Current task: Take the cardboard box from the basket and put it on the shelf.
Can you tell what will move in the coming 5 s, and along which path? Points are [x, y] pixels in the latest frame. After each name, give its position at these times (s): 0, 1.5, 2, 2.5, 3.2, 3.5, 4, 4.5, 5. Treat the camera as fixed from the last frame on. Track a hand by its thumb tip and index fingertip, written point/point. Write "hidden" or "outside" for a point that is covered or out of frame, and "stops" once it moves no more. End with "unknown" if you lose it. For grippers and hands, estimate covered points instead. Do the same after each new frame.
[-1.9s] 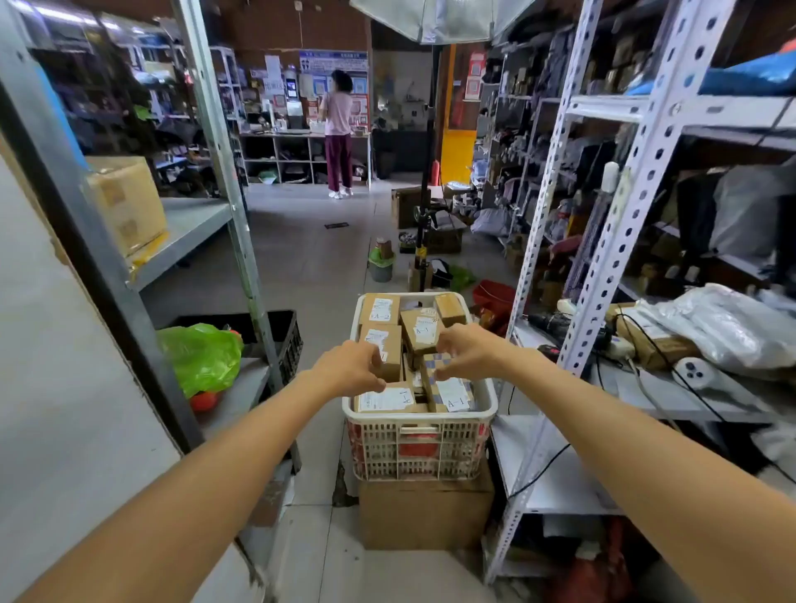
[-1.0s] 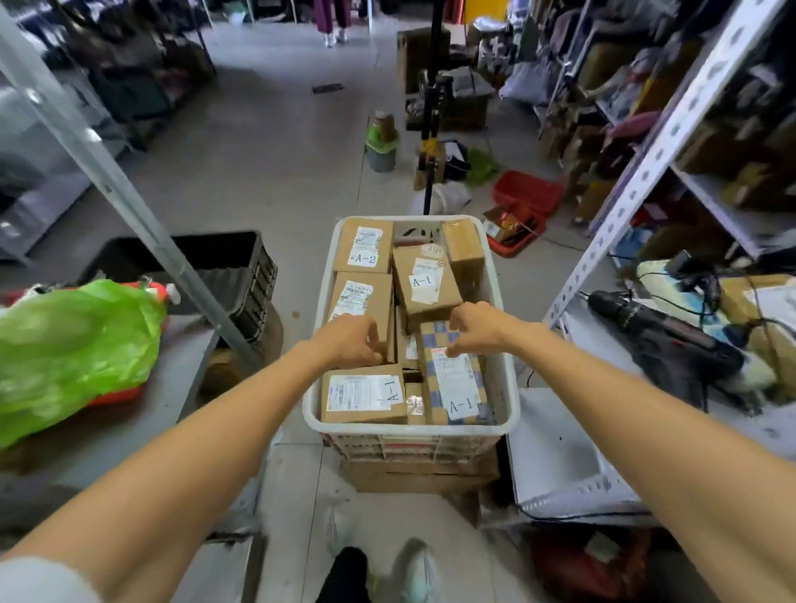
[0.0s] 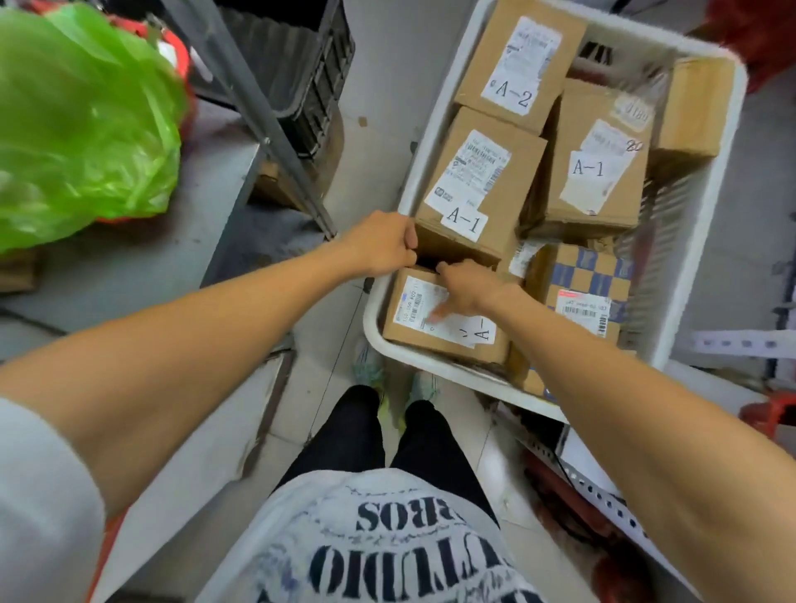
flat brown cardboard box labeled A-1: [445, 317] outside outside outside hidden hidden hidden hidden hidden
left hand: [413, 253]/[415, 246] outside outside outside outside outside unknown
right hand: [427, 319]/[440, 274] outside outside outside unknown

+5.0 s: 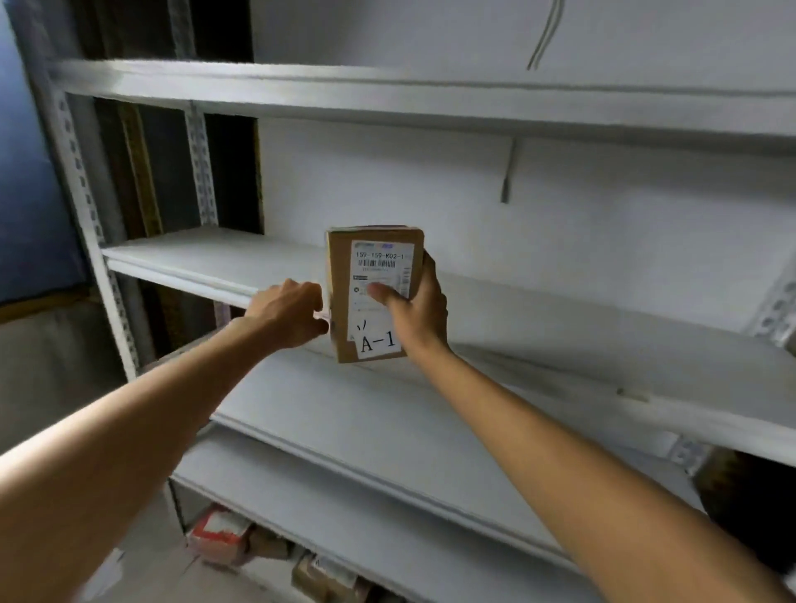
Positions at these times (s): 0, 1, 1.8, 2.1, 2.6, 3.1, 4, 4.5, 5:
flat brown cardboard box labeled A-1: [376, 293] [750, 341] [773, 357] outside [790, 369] [790, 369] hidden hidden hidden
left hand: [327, 318]/[319, 301] [625, 344]/[624, 329] [684, 362]/[686, 353] [666, 360]/[669, 351] [577, 348]/[576, 336] [285, 376]/[282, 363] unknown
right hand: [364, 279]/[404, 252] [775, 328]/outside [743, 347]/[778, 277] [772, 348]/outside [606, 341]/[612, 298] [328, 394]/[338, 349] outside unknown

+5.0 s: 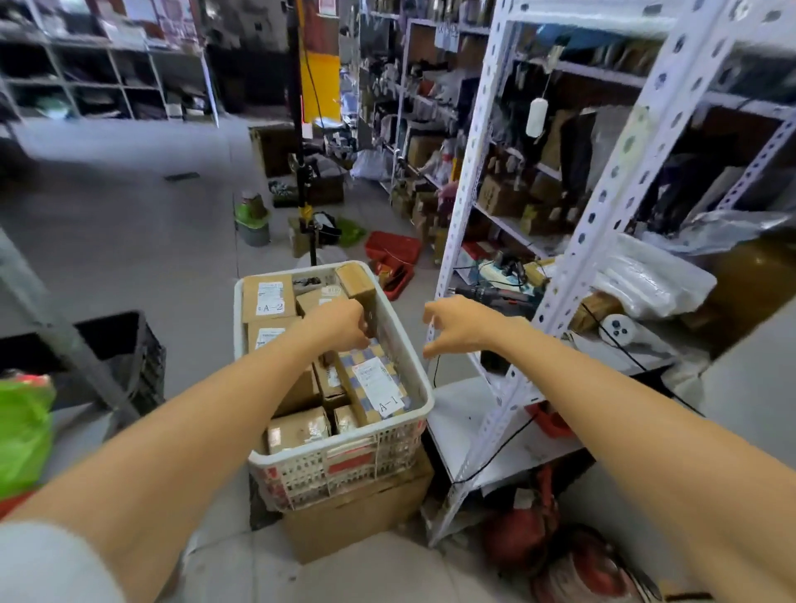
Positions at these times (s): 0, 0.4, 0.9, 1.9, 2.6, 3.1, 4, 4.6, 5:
blue checkered cardboard box: [373, 382] [373, 382] [373, 382] [370, 387] [367, 321] [382, 258] [495, 385] outside hidden
left hand: [367, 340]/[361, 327] [333, 346]/[328, 339] [333, 340]/[328, 339] [337, 385]/[336, 384] [331, 329]/[328, 328] [327, 293]/[323, 284] [427, 452]/[412, 432] outside unknown
right hand: [419, 350]/[423, 318] [383, 352]/[387, 328] [387, 339]/[388, 321] [368, 392]/[391, 350] [374, 326]/[378, 288] [379, 273]/[402, 235] [516, 455]/[564, 373] unknown

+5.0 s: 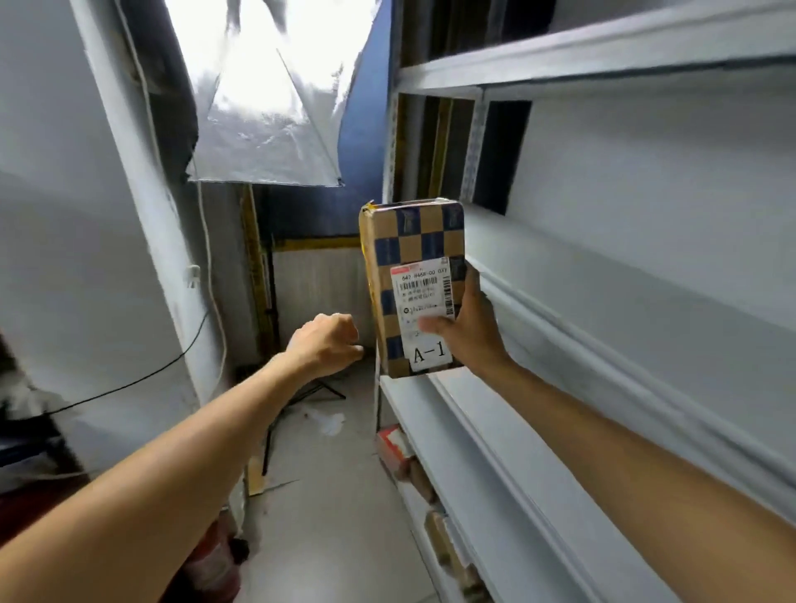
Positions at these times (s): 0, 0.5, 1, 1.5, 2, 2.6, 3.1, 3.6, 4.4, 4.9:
blue checkered cardboard box: [415, 288] [734, 308] outside outside outside hidden hidden hidden hidden hidden
left hand: [364, 347]/[358, 338] [583, 370]/[580, 357] outside outside outside [430, 321]/[433, 310] [21, 420]/[12, 419] unknown
right hand: [419, 317]/[449, 264] [721, 362]/outside outside outside outside [468, 318]/[473, 285] [74, 415]/[72, 381] outside unknown

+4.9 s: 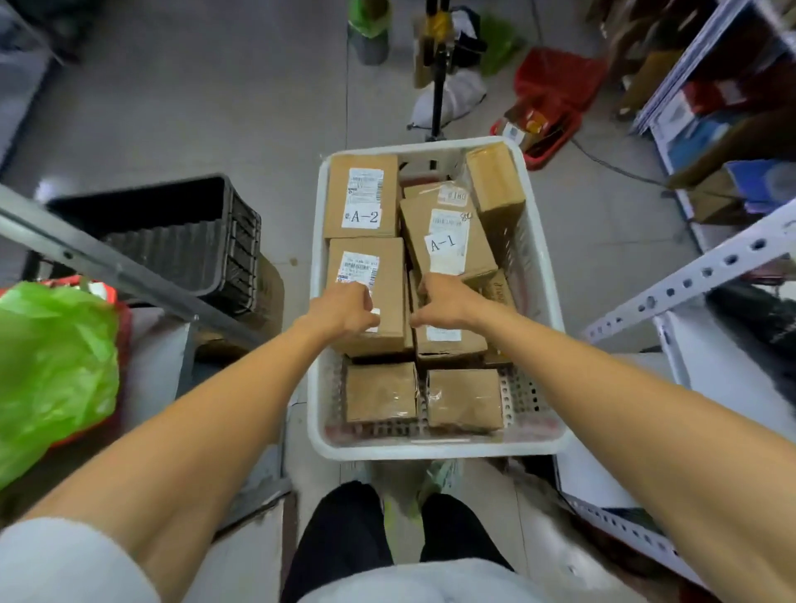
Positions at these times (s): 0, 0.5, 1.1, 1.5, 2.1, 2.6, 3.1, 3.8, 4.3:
thick brown cardboard box labeled A-1: [367, 286] [365, 288] [382, 318] [386, 285] [493, 352] outside outside hidden hidden
left hand: [375, 316]/[368, 309] [358, 300]/[335, 266] [384, 362]/[336, 305] [368, 329]/[328, 242] [428, 414]/[438, 232] outside/[459, 530] outside unknown
right hand: [406, 320]/[418, 300] [354, 321]/[403, 270] [385, 355]/[418, 298] [382, 321]/[428, 244] [471, 423]/[628, 319] outside unknown

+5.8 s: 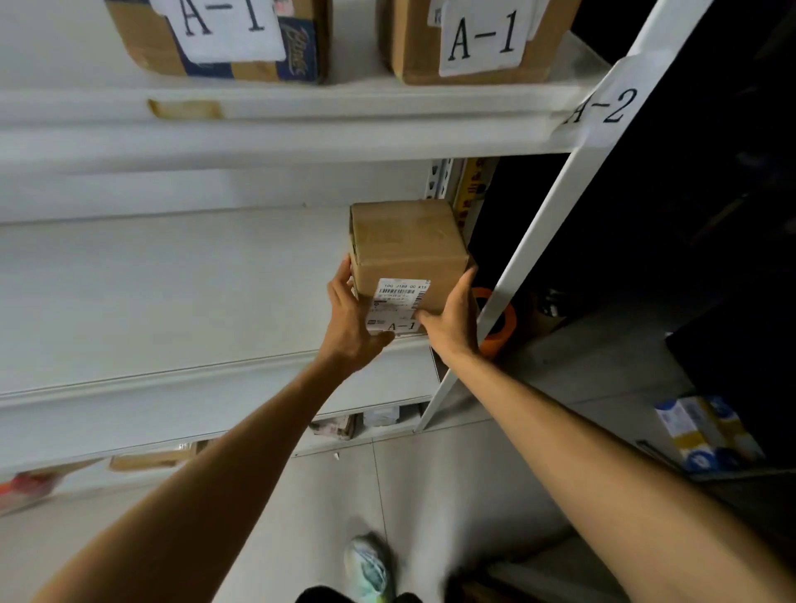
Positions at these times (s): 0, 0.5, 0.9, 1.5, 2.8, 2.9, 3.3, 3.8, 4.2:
left hand: [401, 328]/[360, 249] [350, 362]/[335, 307] [184, 486]/[170, 413] outside unknown
right hand: [415, 313]/[472, 267] [417, 360]/[448, 316] [276, 459]/[298, 375] outside unknown

